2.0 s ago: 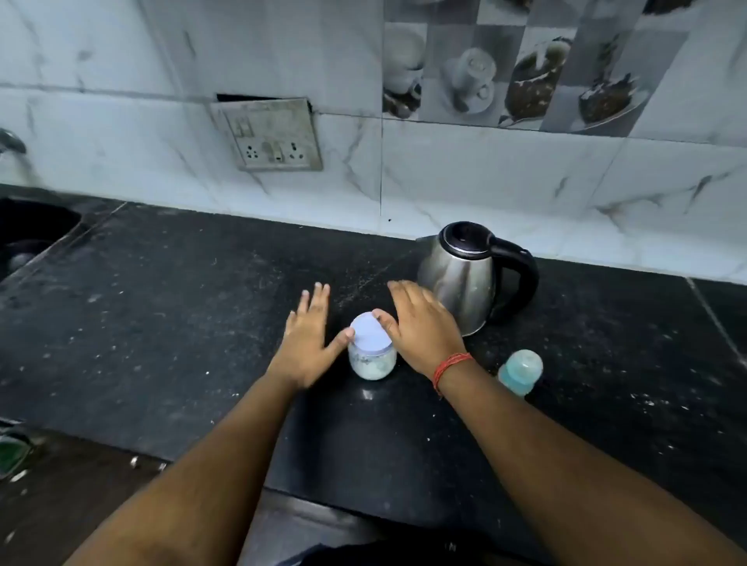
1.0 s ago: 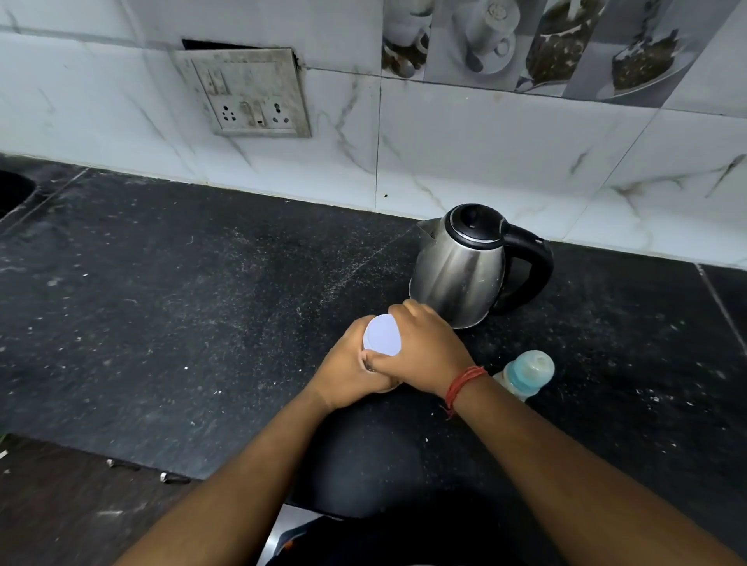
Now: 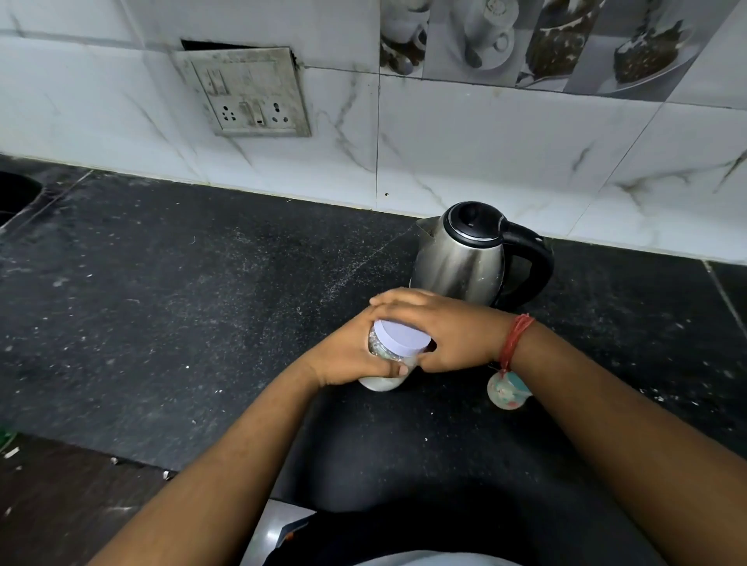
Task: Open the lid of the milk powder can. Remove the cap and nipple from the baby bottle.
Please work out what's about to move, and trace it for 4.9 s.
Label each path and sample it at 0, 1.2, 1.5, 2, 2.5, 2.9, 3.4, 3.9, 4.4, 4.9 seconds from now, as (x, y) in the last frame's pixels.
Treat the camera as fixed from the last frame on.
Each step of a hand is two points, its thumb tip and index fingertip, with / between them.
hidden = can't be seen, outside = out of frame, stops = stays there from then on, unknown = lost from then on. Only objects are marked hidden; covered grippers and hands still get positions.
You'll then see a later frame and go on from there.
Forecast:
clear milk powder jar: (388, 363) (383, 357) (385, 355) (384, 349) (359, 333) (356, 338) (356, 338) (367, 341) stops
round lavender jar lid: (402, 336) (397, 330) (397, 321) (407, 309) (425, 335) (418, 359) stops
left hand: (409, 371)/(410, 310) (403, 365)/(405, 303) (403, 366)/(393, 310) (402, 364)/(391, 308) (379, 358)/(358, 305) (372, 363)/(351, 313) (369, 355)/(338, 301) (410, 321)/(385, 256) (507, 387)/(492, 312) (528, 403)/(525, 357)
right hand: (407, 361)/(374, 313) (400, 358)/(372, 305) (379, 340)/(387, 293) (402, 332)/(386, 279) (407, 347)/(433, 322) (407, 383)/(426, 367) (405, 387)/(426, 349) (427, 337)/(444, 310) (536, 334)/(547, 319) (521, 382)/(529, 357)

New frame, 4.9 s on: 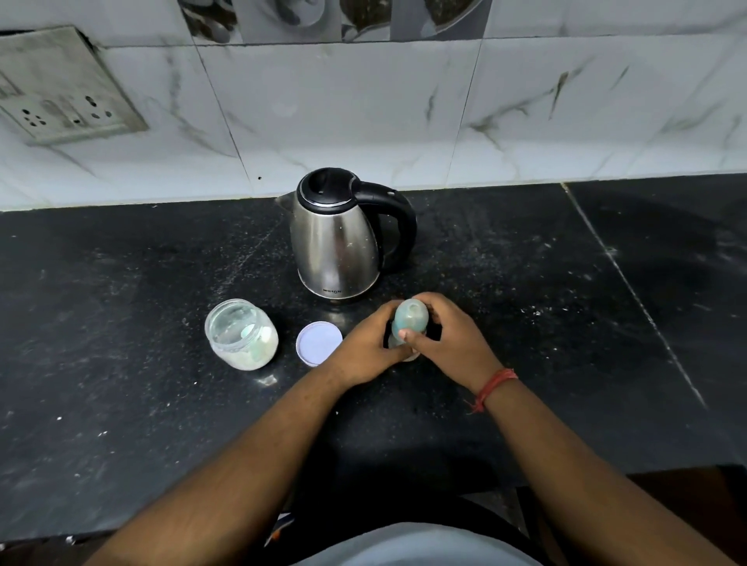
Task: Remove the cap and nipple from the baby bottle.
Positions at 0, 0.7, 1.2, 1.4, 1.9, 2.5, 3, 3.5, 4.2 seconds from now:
clear printed baby bottle: (405, 342) (364, 331) (348, 332) (347, 343) (346, 336) (359, 333) (349, 324) (347, 330) (350, 341)
clear dome bottle cap: (411, 314) (393, 298) (380, 300) (384, 298) (441, 306) (452, 336) (456, 330) (456, 330) hidden
bottle nipple with blue ring: (409, 324) (380, 314) (367, 317) (367, 316) (352, 302) (366, 304) (364, 298) (358, 289) (362, 291)
left hand: (416, 350)/(411, 308) (387, 336)/(373, 304) (374, 337)/(368, 305) (372, 334)/(370, 309) (370, 327)/(355, 292) (382, 328)/(366, 294) (378, 326)/(365, 290) (373, 322)/(367, 295) (377, 323)/(377, 320)
right hand: (401, 333)/(407, 307) (373, 294)/(382, 295) (360, 297)/(372, 306) (367, 296)/(369, 299) (428, 316)/(440, 292) (436, 346)/(455, 310) (353, 313)/(368, 294) (342, 298)/(357, 293) (350, 293)/(356, 290)

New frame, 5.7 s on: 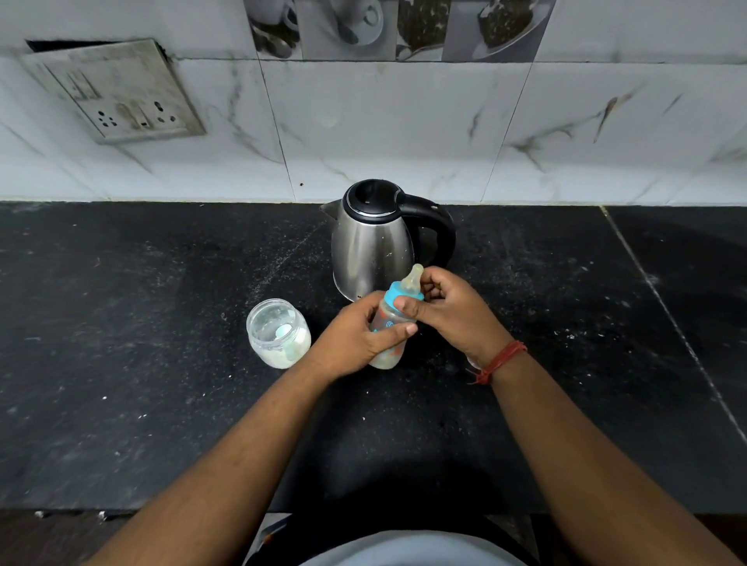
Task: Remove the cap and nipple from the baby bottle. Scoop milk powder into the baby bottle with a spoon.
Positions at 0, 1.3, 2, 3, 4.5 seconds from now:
clear printed baby bottle: (390, 337) (393, 343) (398, 325) (412, 344) (386, 356)
bottle nipple with blue ring: (405, 293) (408, 291) (449, 323) (446, 353) (444, 353)
left hand: (414, 324)/(408, 306) (410, 329)/(413, 322) (418, 343)/(406, 307) (422, 369)/(402, 312) (276, 364)/(241, 294)
right hand: (395, 300)/(399, 287) (413, 300)/(399, 277) (440, 339)/(453, 301) (432, 372)/(448, 309) (280, 323)/(291, 282)

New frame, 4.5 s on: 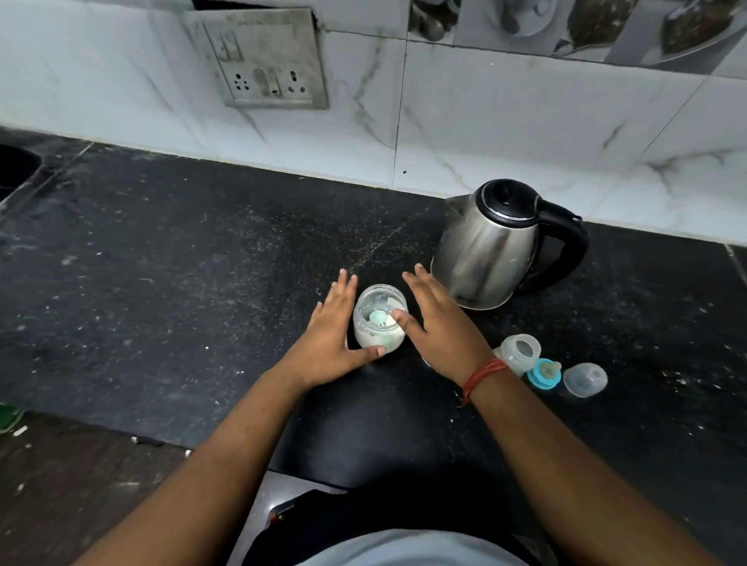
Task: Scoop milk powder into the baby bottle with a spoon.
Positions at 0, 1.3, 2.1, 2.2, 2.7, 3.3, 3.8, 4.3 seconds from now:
clear milk powder jar: (379, 320) (441, 309) (436, 316) (437, 316) (437, 315) (437, 314) (420, 307) (393, 312)
small mint green scoop: (378, 317) hidden (442, 317) (442, 317) (442, 316) (445, 326) (423, 309) (416, 295)
left hand: (386, 351)/(352, 275) (446, 333)/(431, 281) (444, 349)/(428, 284) (445, 349)/(429, 284) (447, 349)/(430, 284) (448, 347)/(431, 284) (430, 337)/(404, 278) (409, 338)/(379, 288)
right hand: (393, 311)/(406, 271) (440, 351)/(425, 332) (473, 323)/(464, 319) (477, 320)/(463, 318) (467, 316)/(458, 312) (460, 316)/(456, 306) (458, 306)/(473, 286) (446, 299)/(466, 285)

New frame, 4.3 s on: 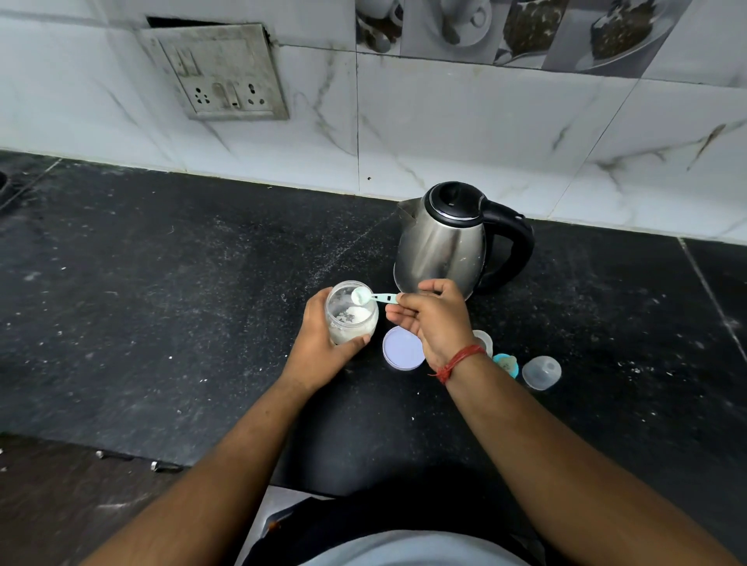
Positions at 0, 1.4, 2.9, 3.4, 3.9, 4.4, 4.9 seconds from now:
clear printed baby bottle: (479, 345) (479, 345) (442, 317) (441, 309) (455, 313) (465, 336) (469, 347)
small mint green scoop: (375, 296) (513, 305) (462, 300) (459, 300) (477, 302) (511, 314) (518, 312)
left hand: (367, 339)/(338, 291) (487, 362)/(456, 281) (453, 329)/(438, 295) (454, 324)/(439, 291) (466, 329)/(459, 296) (472, 355)/(468, 321) (474, 366)/(471, 328)
right hand: (399, 298)/(418, 285) (549, 316)/(565, 309) (487, 306)/(499, 277) (479, 312)/(480, 284) (502, 311)/(510, 280) (544, 326)/(560, 315) (551, 322)/(556, 314)

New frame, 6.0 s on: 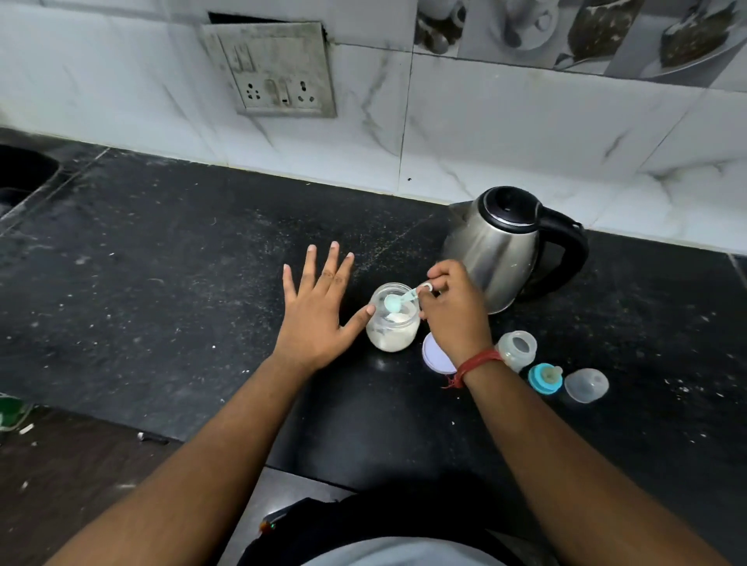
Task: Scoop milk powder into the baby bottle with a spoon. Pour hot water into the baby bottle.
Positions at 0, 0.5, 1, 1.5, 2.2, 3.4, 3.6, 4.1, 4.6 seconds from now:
clear printed baby bottle: (514, 352) (514, 352) (514, 352) (514, 352) (514, 356) (503, 322) (504, 296) (480, 260) (465, 260)
small mint green scoop: (403, 299) (389, 311) (405, 313) (405, 313) (405, 313) hidden hidden hidden hidden
steel kettle with black handle: (501, 250) (501, 250) (501, 250) (501, 250) (497, 251) (541, 250) (580, 243) (610, 253) (606, 286)
left hand: (371, 303)/(347, 252) (363, 310)/(346, 259) (394, 304)/(375, 247) (479, 330)/(466, 268) (523, 377)/(507, 320) (514, 333)/(507, 298) (515, 307)/(509, 270) (491, 270)/(482, 235) (477, 274)/(468, 233)
right hand: (424, 288)/(428, 279) (394, 298)/(393, 294) (420, 286)/(427, 269) (531, 276)/(551, 255) (557, 265)/(567, 244) (589, 270)/(600, 257) (635, 262)/(650, 249) (688, 264)/(703, 247) (691, 273)/(711, 263)

